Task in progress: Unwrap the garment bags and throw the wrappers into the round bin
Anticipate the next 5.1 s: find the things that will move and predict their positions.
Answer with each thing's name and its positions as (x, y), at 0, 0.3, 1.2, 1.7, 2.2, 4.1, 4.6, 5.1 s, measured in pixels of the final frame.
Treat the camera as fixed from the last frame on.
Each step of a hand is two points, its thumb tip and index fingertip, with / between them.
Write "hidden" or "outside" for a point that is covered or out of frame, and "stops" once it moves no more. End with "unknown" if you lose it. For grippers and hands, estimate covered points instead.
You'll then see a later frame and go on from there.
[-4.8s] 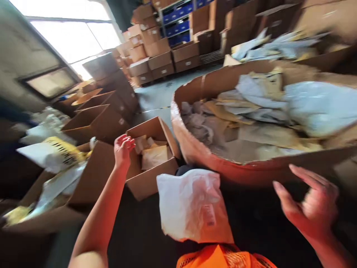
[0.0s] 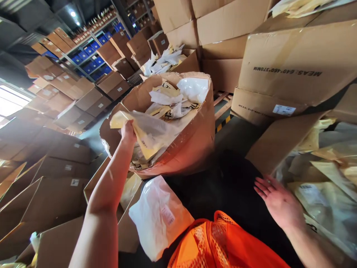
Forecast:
clear and tan bag with dark garment: hidden hidden (197, 154) (328, 207) (328, 207) hidden hidden hidden
crumpled translucent plastic bag: hidden hidden hidden (139, 153) (145, 144) hidden (318, 193) (318, 193)
right hand: (272, 180)/(265, 177) (222, 172)/(212, 157) unknown

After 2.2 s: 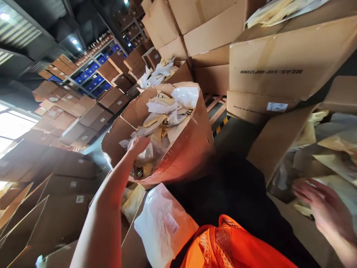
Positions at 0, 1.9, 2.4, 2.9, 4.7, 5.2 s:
crumpled translucent plastic bag: (144, 153) hidden (313, 182) stops
white and yellow garment bag: hidden (157, 155) (162, 157) hidden hidden outside

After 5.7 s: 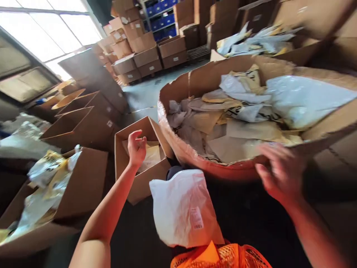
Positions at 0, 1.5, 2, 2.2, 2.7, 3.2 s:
pale pink and yellow garment bag: hidden (234, 115) (234, 115) (231, 113) (219, 106) (320, 132)
round cardboard bin: (251, 119) (252, 125) (256, 118) (250, 123) (262, 130) outside
left hand: (144, 139)/(142, 134) (220, 116)/(216, 115) (225, 110)/(220, 108) unknown
right hand: (256, 167)/(259, 154) (256, 160)/(253, 160) (255, 165)/(254, 169) (256, 165)/(255, 169) (260, 165)/(261, 157) unknown

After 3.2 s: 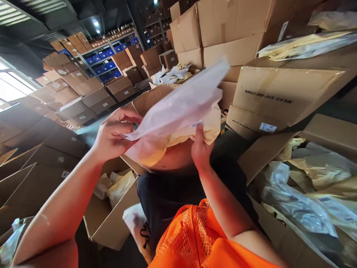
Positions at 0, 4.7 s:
white garment bag with barcode label: (137, 227) (134, 164)
left hand: (141, 134)/(135, 140) (127, 196)/(141, 191)
right hand: (198, 126)/(204, 119) (161, 166)/(153, 168)

